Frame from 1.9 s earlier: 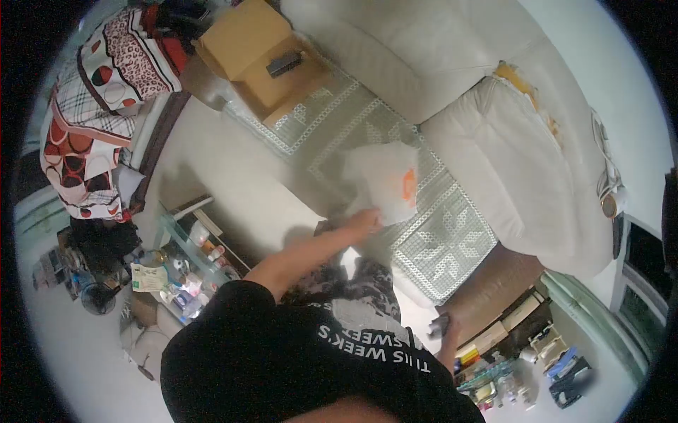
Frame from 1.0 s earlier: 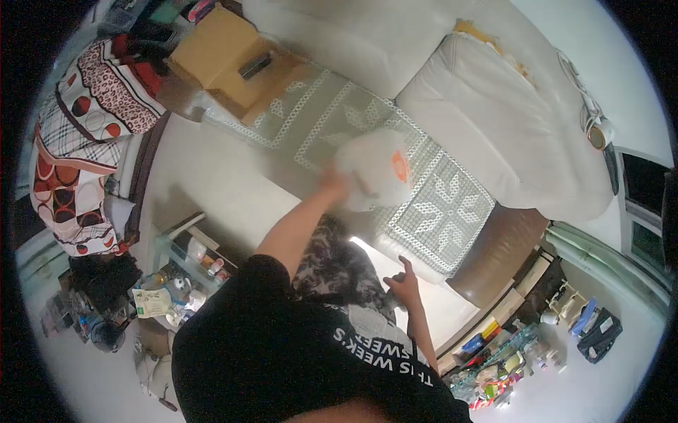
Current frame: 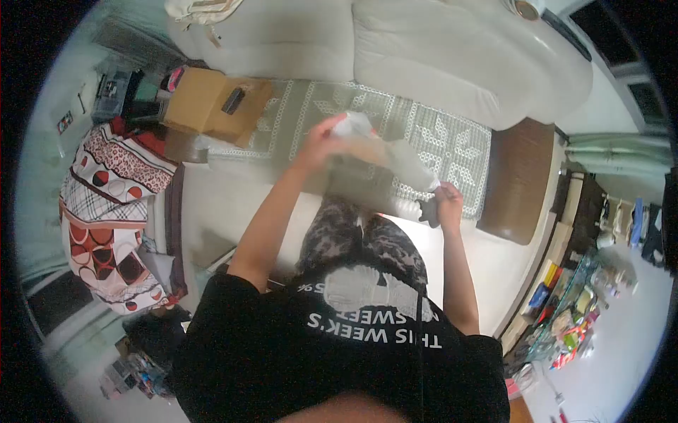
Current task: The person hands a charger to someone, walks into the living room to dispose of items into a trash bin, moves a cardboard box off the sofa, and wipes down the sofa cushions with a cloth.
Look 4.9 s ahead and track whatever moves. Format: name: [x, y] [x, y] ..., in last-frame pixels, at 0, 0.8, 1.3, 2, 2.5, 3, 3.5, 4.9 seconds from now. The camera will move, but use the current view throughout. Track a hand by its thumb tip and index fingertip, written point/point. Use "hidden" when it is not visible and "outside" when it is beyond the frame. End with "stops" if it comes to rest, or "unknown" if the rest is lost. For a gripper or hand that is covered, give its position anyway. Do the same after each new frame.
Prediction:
white plastic bag with orange logo: [383, 157] [392, 232] [371, 312] [403, 319] [375, 349] [284, 326] [266, 317] [197, 298]
left hand: [343, 142]/[348, 120] [370, 170]/[370, 165] [386, 299]/[406, 300] [417, 309]/[408, 303] [370, 347]/[373, 344] unknown
right hand: [437, 190]/[435, 188] [416, 295]/[418, 291] [374, 340]/[381, 333] [397, 347]/[412, 343] [361, 333]/[381, 338] [272, 315]/[278, 311] [227, 339]/[235, 336] [195, 304]/[205, 306]

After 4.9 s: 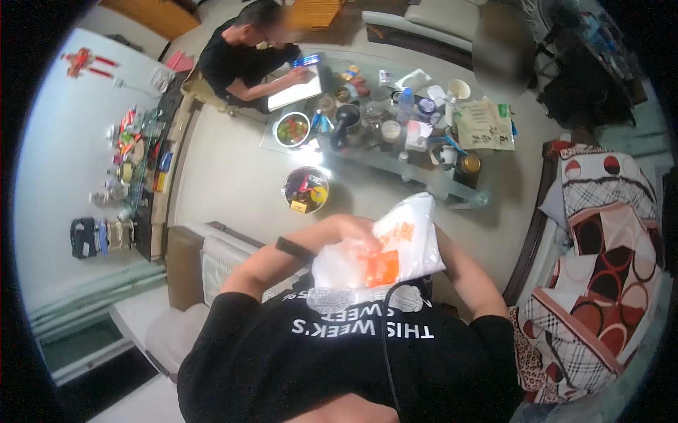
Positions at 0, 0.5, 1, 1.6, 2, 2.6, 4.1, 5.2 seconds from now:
white plastic bag with orange logo: [388, 252] [382, 226] [338, 198] [375, 188] [389, 164] stops
brown cardboard box: hidden hidden hidden hidden hidden [369, 392] [393, 399] [356, 384]
gray cleaning cloth: hidden hidden hidden hidden hidden [441, 203] [323, 307] [340, 254]
left hand: [371, 252]/[388, 245] [372, 228]/[389, 220] [337, 192]/[343, 188] [363, 184]/[366, 183] [372, 180]/[356, 184] [346, 282]/[347, 279] [429, 368]/[426, 363] [386, 360]/[392, 355]
right hand: [409, 234]/[400, 222] [417, 227]/[411, 215] [441, 273]/[433, 276] [496, 266]/[494, 258] [505, 259]/[506, 252] [450, 202]/[440, 195] [317, 315]/[315, 310] [328, 259]/[326, 252]

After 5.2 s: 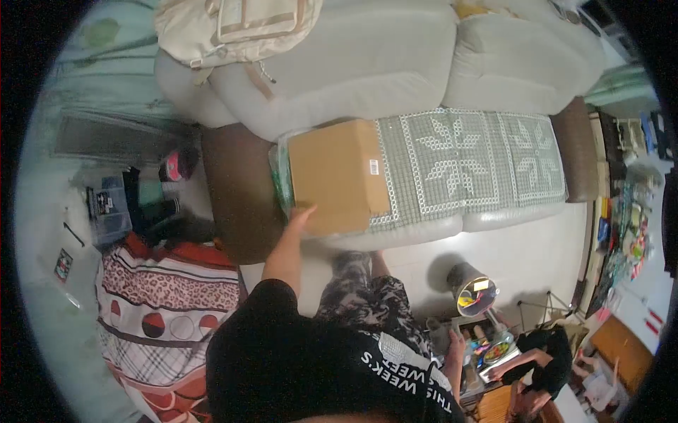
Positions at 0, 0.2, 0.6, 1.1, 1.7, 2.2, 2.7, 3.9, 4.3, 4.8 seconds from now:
brown cardboard box: [337, 177] [336, 178] [337, 176] [342, 184] [354, 249] [495, 248] [536, 246] [562, 169] stops
gray cleaning cloth: [441, 338] [443, 340] [438, 324] [424, 339] [407, 345] [448, 370] [483, 352] [585, 284] [601, 235] [596, 226]
left hand: [316, 206]/[310, 204] [320, 206]/[317, 207] [325, 206]/[328, 206] [318, 217]/[326, 215] [305, 257]/[316, 257] [460, 248]/[459, 250] [519, 239]/[515, 241] [549, 179]/[540, 171] [522, 225]/[512, 225] [530, 262]/[521, 261]
right hand: [451, 331]/[453, 326] [453, 332]/[454, 327] [449, 315]/[448, 312] [433, 330]/[434, 327] [419, 342]/[418, 339] [460, 371]/[458, 367] [495, 351]/[492, 347] [591, 277]/[586, 277] [604, 234]/[601, 229] [601, 218]/[596, 217]

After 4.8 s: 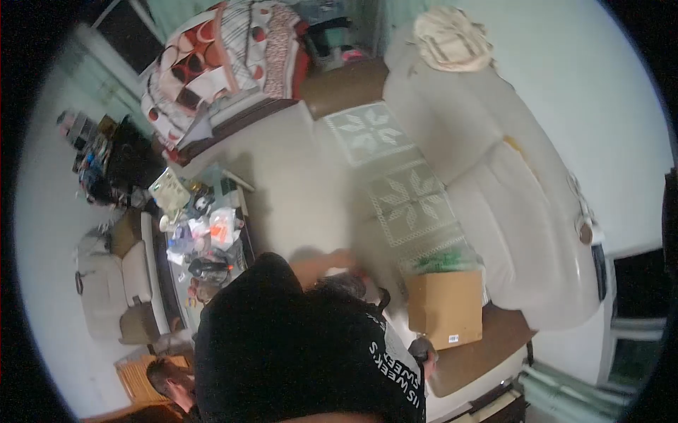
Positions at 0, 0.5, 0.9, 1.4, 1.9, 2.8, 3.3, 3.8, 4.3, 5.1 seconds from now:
gray cleaning cloth: [421, 350] [423, 341] [431, 343] [426, 296] [375, 199] [484, 116] [465, 83] [402, 38] [342, 92] [352, 82]
left hand: [355, 267]/[352, 263] [328, 246]/[325, 248] [335, 254]/[335, 256] [314, 258]/[312, 248] [247, 212]/[248, 217] [231, 146]/[231, 148] [232, 118]/[231, 124] [228, 107]/[228, 110] [245, 73]/[246, 76] [286, 30]/[287, 32]
right hand: [432, 349]/[429, 345] [429, 337]/[431, 339] [434, 342]/[438, 337] [431, 291]/[436, 285] [382, 195]/[382, 193] [479, 117]/[487, 119] [454, 87]/[462, 81] [401, 45]/[399, 41] [342, 89]/[346, 93] [343, 82]/[353, 81]

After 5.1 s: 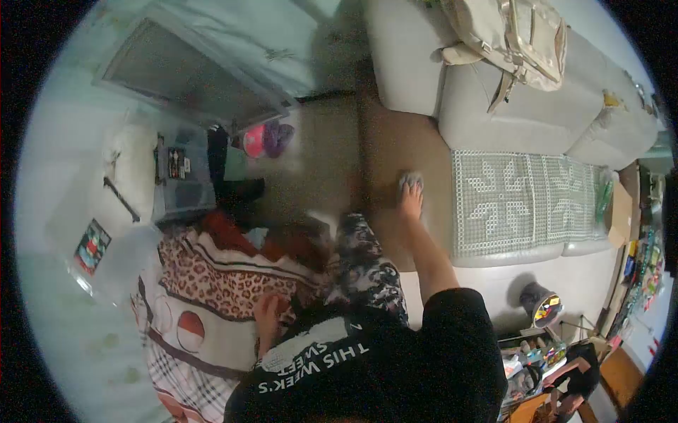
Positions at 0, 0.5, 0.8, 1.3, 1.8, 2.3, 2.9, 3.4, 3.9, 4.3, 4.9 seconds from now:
gray cleaning cloth: [410, 184] [433, 133] [409, 124] hidden hidden hidden [416, 126] [450, 167] [451, 260] [447, 216] [440, 206]
left hand: [274, 297]/[276, 292] [260, 165]/[260, 165] [265, 162]/[268, 163] [245, 144]/[248, 144] [226, 141]/[229, 140] [225, 130]/[229, 130] [240, 118]/[242, 118] [274, 130]/[277, 129] [330, 127]/[332, 125] [323, 119]/[326, 117] [281, 78]/[285, 78]
right hand: [400, 198]/[408, 182] [423, 138]/[428, 134] [405, 132]/[411, 121] [364, 98]/[371, 92] [367, 70]/[375, 61] [366, 99]/[375, 90] [404, 127]/[414, 125] [439, 164]/[451, 166] [446, 257]/[450, 261] [439, 209]/[446, 212] [429, 207]/[438, 204]

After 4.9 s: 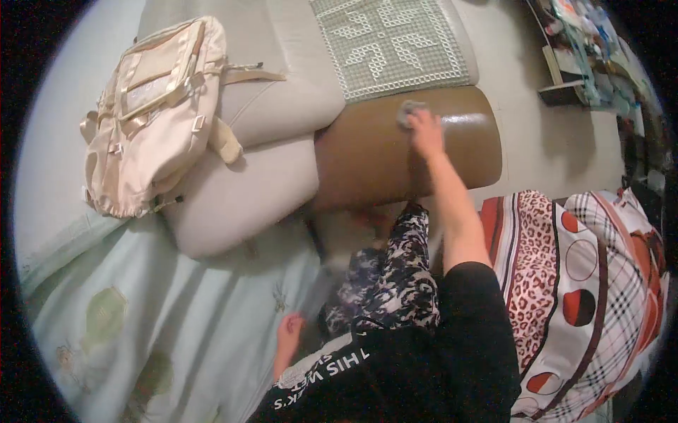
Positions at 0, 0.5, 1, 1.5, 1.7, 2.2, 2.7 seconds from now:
gray cleaning cloth: [412, 114] [425, 136] [489, 150] [388, 197] [340, 204] [381, 189] [457, 246]
left hand: [300, 321]/[299, 316] [305, 314]/[303, 308] [320, 290]/[317, 283] [322, 329]/[319, 323] [321, 351]/[320, 346] [315, 339]/[314, 334] [134, 208]/[139, 202]
right hand: [417, 129]/[410, 118] [418, 151]/[418, 140] [477, 163]/[485, 150] [394, 186]/[400, 202] [343, 195]/[345, 203] [382, 179]/[374, 178] [453, 241]/[457, 242]

